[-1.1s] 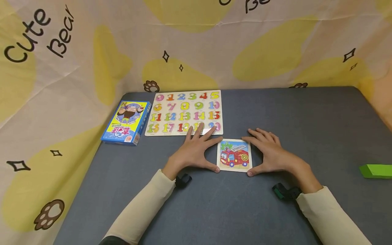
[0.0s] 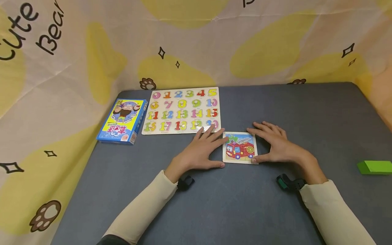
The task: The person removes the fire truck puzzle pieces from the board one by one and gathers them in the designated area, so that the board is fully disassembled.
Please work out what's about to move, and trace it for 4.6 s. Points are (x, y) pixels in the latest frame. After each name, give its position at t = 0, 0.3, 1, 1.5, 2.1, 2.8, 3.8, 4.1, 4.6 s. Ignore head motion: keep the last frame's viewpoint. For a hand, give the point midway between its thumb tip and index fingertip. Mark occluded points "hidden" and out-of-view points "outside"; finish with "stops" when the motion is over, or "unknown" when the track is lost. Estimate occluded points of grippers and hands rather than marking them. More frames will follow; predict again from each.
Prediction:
left hand: (225, 152) (232, 169) stops
right hand: (247, 145) (242, 139) (228, 139) (230, 139) (231, 138) (229, 138) (232, 138) (227, 137) (228, 138)

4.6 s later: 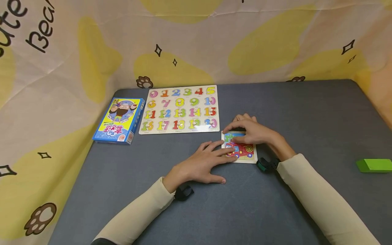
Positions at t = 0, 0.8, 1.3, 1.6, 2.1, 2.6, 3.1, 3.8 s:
green and blue corner puzzle piece: (229, 137) (229, 138) (229, 137) (229, 138) (229, 137) (230, 134) (235, 123) (238, 109)
right hand: (226, 137) (228, 136) (226, 138) (226, 138) (226, 137) (227, 135) (232, 124) (235, 108)

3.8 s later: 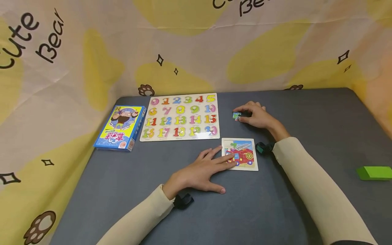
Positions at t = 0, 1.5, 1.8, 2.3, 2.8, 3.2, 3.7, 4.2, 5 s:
green and blue corner puzzle piece: (237, 116) (232, 106) stops
right hand: (235, 115) (233, 106) (232, 105) (232, 105) (233, 103) (236, 110) (236, 136) (235, 145) (236, 144)

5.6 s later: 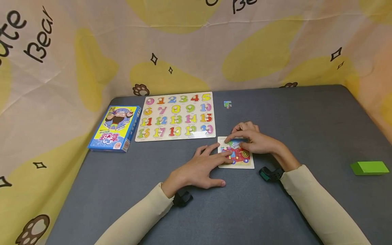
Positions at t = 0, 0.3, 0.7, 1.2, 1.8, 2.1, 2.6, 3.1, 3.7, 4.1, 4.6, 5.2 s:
blue puzzle piece with green tab: (234, 143) (234, 143) (235, 143) (234, 143) (234, 142) (234, 142) (234, 142) (234, 142) (236, 137) (241, 127) (243, 117) (244, 108)
right hand: (232, 143) (232, 144) (232, 144) (230, 145) (231, 144) (231, 144) (231, 144) (231, 144) (233, 138) (238, 128) (241, 117) (242, 108)

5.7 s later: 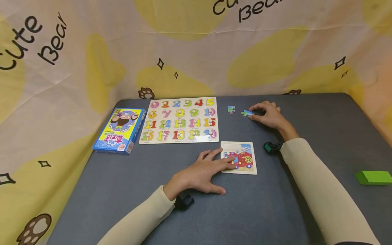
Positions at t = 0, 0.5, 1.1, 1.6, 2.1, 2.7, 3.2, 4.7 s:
right hand: (248, 113) (247, 110) (247, 108) (247, 108) (247, 108) (246, 124) (243, 143) (243, 153)

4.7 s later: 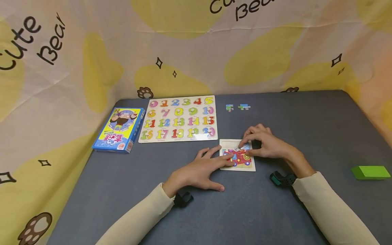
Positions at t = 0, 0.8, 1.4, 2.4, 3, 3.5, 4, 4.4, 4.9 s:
blue corner puzzle piece with ladder: (246, 146) (246, 145) (247, 142) (259, 118) (259, 113) (259, 112) (258, 109) stops
right hand: (241, 151) (241, 148) (243, 143) (257, 118) (258, 112) (257, 113) (257, 109) stops

